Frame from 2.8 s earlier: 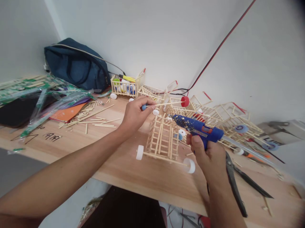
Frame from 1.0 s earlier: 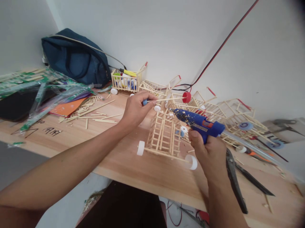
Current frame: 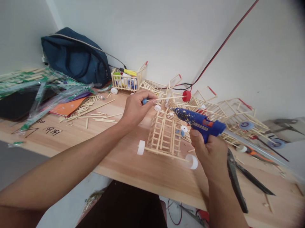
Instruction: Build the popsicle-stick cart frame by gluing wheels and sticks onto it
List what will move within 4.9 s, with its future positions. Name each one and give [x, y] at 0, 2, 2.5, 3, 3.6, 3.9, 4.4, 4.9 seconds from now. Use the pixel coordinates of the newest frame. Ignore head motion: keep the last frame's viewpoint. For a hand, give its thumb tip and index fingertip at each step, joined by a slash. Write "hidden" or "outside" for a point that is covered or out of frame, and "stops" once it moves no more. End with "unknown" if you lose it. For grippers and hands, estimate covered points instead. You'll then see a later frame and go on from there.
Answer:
blue hot glue gun: [201, 123] [222, 125] [216, 127] [214, 126] [214, 127] stops
right hand: [191, 130]/[190, 141] [214, 131]/[206, 142] [208, 134]/[203, 146] [206, 133]/[204, 148] [206, 135]/[205, 148] [206, 135]/[206, 150] stops

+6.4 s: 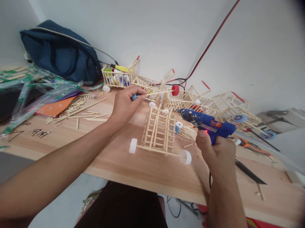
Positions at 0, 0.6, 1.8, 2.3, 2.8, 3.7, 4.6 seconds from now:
blue hot glue gun: [208, 122] [208, 122] [224, 119] [229, 106] outside [283, 184] [283, 184]
stick axle with red and blue cap wheels: [155, 93] [155, 93] [155, 92] [150, 88] [144, 82] [173, 98] [169, 105]
left hand: [145, 96]/[147, 96] [145, 96]/[147, 96] [144, 95]/[147, 95] [140, 92]/[144, 92] [141, 86]/[142, 87] [159, 97]/[162, 98] [154, 103]/[159, 99]
right hand: [198, 130]/[200, 146] [199, 130]/[199, 145] [222, 125]/[198, 132] [225, 116]/[229, 96] outside [302, 135]/[292, 116] [183, 110]/[185, 105]

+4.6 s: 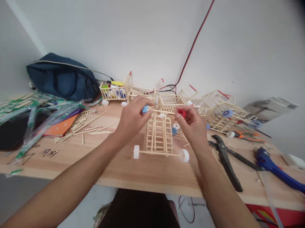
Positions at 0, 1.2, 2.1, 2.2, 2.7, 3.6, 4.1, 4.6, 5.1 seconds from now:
left hand: [150, 111]/[154, 108] [149, 112]/[153, 109] [149, 112]/[153, 108] [149, 112]/[153, 108] [151, 112]/[156, 109] [150, 112]/[155, 108] [148, 108]/[150, 96] [146, 105]/[147, 101] [149, 106]/[150, 105]
right hand: [176, 114]/[177, 109] [175, 115]/[176, 112] [175, 115]/[174, 111] [175, 115]/[174, 112] [174, 115]/[172, 112] [174, 115]/[171, 113] [174, 116]/[173, 115] stops

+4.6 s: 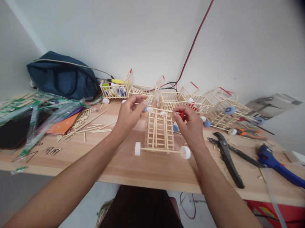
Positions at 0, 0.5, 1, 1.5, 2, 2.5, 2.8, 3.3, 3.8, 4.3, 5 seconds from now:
right hand: [175, 113]/[174, 113] [175, 113]/[173, 113] [175, 113]/[172, 109] [174, 114]/[170, 108] [173, 114]/[168, 110] [173, 113]/[167, 110] [174, 113]/[167, 110] [174, 112]/[167, 110] [174, 112]/[167, 110] [172, 114]/[168, 108] [191, 110]/[183, 103]

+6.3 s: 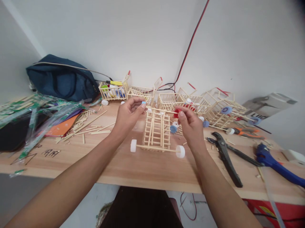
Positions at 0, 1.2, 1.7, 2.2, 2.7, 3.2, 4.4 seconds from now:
left hand: [148, 105]/[146, 102] [143, 97]/[145, 104] [149, 109]/[147, 101] [153, 119]/[148, 106] [155, 121]/[149, 104] [155, 122]/[150, 104] [156, 123]/[150, 108]

